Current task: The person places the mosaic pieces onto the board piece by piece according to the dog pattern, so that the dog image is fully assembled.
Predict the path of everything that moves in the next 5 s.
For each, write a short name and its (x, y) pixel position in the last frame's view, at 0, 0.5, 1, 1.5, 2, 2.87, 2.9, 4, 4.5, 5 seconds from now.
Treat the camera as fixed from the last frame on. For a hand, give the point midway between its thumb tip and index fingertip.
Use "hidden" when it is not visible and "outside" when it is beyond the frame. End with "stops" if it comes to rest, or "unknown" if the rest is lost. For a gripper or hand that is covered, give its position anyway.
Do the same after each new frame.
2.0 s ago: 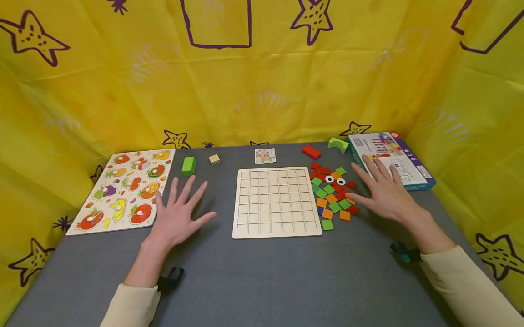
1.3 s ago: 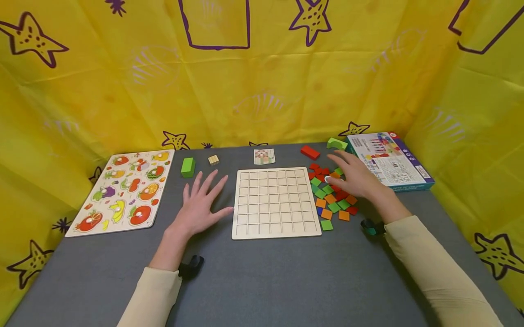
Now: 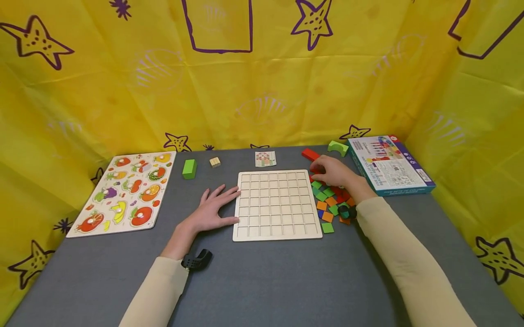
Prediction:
red quarter-circle tile: (313, 178) (311, 176) (307, 173) (295, 174) (276, 173) (254, 178) stops
right hand: (310, 174) (309, 178) (304, 174) (292, 172) (274, 172) (250, 176) (250, 177) (268, 167) (301, 166) (329, 172)

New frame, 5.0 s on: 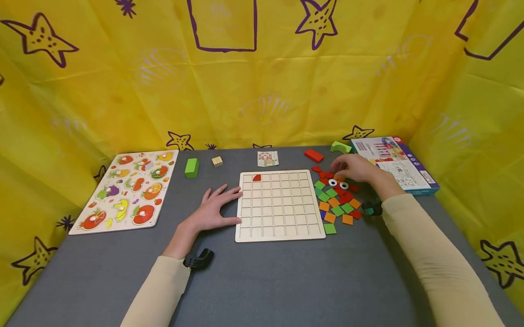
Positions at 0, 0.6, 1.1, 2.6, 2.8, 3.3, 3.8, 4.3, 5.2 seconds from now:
orange and green square tile: (338, 178) (338, 178) (338, 178) (266, 174) stops
right hand: (332, 173) (336, 178) (336, 178) (262, 174) (261, 175) (260, 176) (276, 167) (306, 163) (312, 167)

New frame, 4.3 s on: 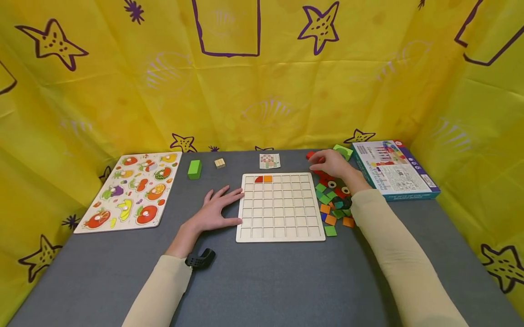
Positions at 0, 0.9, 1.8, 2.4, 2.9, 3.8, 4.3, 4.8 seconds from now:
red quarter-circle tile: hidden (317, 171) (296, 172) (278, 176) stops
right hand: (308, 165) (314, 169) (291, 171) (273, 175) (269, 178) (298, 168) (319, 170) (327, 175)

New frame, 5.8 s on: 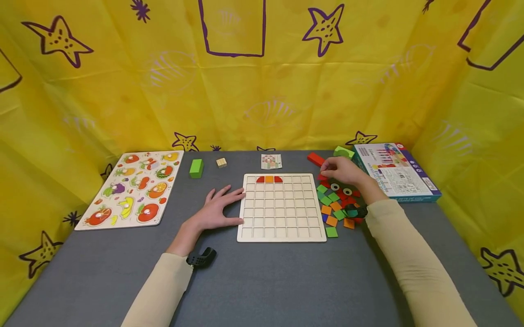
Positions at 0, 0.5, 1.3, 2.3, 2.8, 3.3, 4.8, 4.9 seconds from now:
red quarter-circle tile: (322, 173) (284, 177) (252, 185) stops
right hand: (320, 173) (282, 174) (247, 181) (250, 183) (281, 173) (311, 175) (321, 191) (321, 191)

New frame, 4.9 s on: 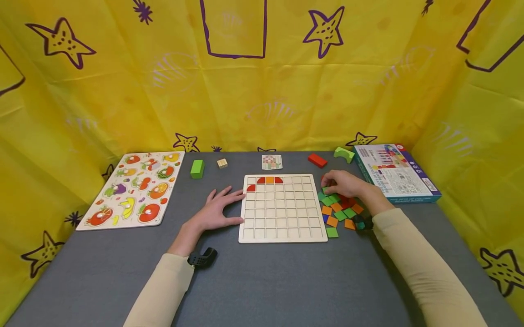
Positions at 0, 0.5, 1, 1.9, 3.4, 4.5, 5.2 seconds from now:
green square tile: (323, 190) (312, 189) (274, 193) (251, 195) stops
red quarter-circle tile: (325, 180) (325, 180) (325, 180) (325, 180) hidden (324, 179) (308, 179)
right hand: (322, 191) (307, 185) (269, 189) (245, 193) (305, 176) (321, 179) (305, 177)

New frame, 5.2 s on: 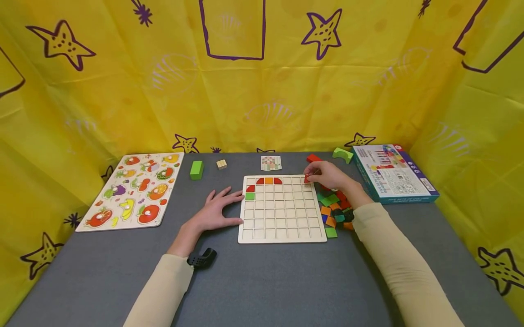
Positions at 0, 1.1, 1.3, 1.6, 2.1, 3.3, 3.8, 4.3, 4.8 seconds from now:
red quarter-circle tile: (307, 179) (254, 202) (251, 203) stops
right hand: (304, 178) (250, 200) (246, 201) (245, 203) (244, 204) (299, 179) (325, 174) (331, 176) (321, 185)

